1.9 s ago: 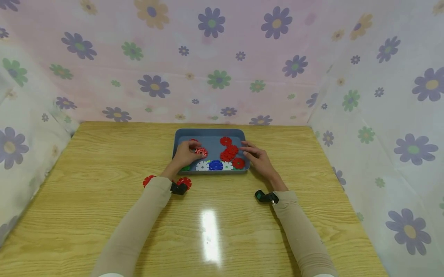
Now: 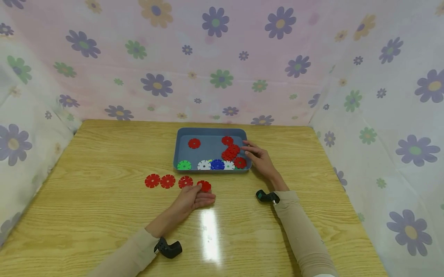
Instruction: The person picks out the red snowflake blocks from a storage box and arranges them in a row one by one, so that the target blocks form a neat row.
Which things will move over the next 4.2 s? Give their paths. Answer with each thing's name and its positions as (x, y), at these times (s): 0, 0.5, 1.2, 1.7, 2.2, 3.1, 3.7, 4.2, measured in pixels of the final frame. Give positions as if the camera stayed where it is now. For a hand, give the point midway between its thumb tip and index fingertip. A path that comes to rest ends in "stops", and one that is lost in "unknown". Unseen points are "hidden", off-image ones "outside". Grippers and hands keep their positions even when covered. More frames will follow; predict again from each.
red snowflake block: (204, 186) (201, 183) (199, 185) (196, 183) (191, 181) (196, 182) stops
left hand: (210, 190) (209, 191) (208, 191) (204, 189) (199, 186) (205, 188) stops

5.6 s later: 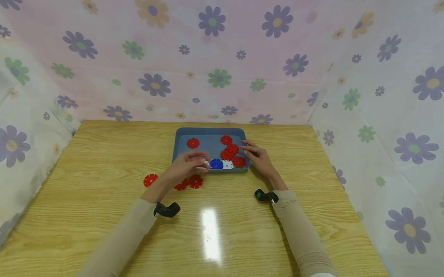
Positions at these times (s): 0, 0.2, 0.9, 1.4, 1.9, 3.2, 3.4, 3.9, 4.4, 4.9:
red snowflake block: (193, 143) (193, 143) (193, 143) (194, 145) (193, 136) (213, 186) (213, 185) (212, 184) stops
left hand: (210, 158) (202, 143) (197, 136) (200, 145) (204, 139) (224, 190) (224, 190) (223, 189) stops

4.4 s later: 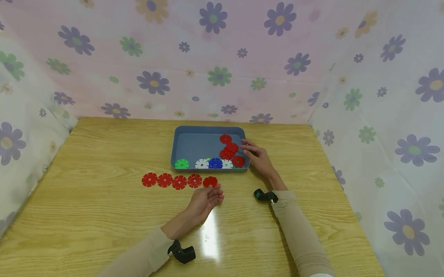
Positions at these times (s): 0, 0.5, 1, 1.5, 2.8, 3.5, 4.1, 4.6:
left hand: (220, 187) (220, 187) (220, 187) (220, 188) (220, 187) (176, 156) (169, 150) (176, 152)
right hand: (247, 150) (247, 150) (247, 150) (247, 150) (247, 150) (249, 147) (251, 143) (246, 135)

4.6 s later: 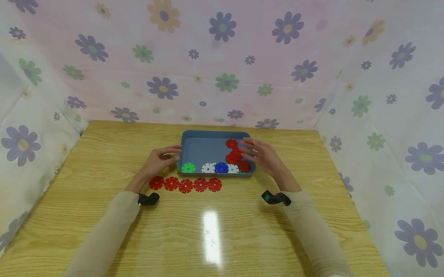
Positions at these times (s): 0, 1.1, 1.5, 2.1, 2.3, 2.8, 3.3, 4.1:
red snowflake block: (237, 152) (235, 153) (233, 156) (229, 160) (228, 161) (230, 155) (227, 153) (223, 188)
right hand: (252, 140) (241, 147) (235, 152) (232, 157) (231, 158) (231, 156) (232, 153) (229, 185)

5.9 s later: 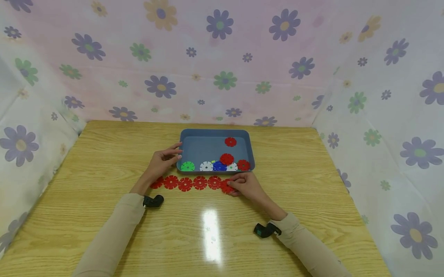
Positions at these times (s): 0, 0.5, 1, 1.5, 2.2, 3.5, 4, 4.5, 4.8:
right hand: (232, 183) (235, 183) (236, 185) (237, 185) (238, 185) (232, 154) (230, 157) stops

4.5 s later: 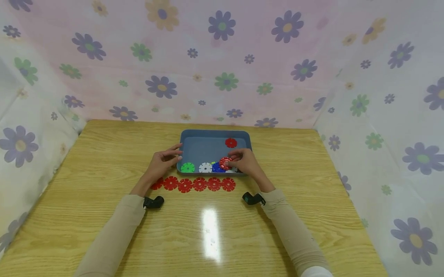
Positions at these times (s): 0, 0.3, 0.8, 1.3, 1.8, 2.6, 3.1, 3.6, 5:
red snowflake block: (225, 163) (227, 158) (231, 152) (236, 150) (241, 159) (245, 187) (243, 186) stops
right hand: (231, 160) (231, 159) (236, 150) (241, 147) (247, 157) (250, 183) (250, 183) (251, 185) (256, 177)

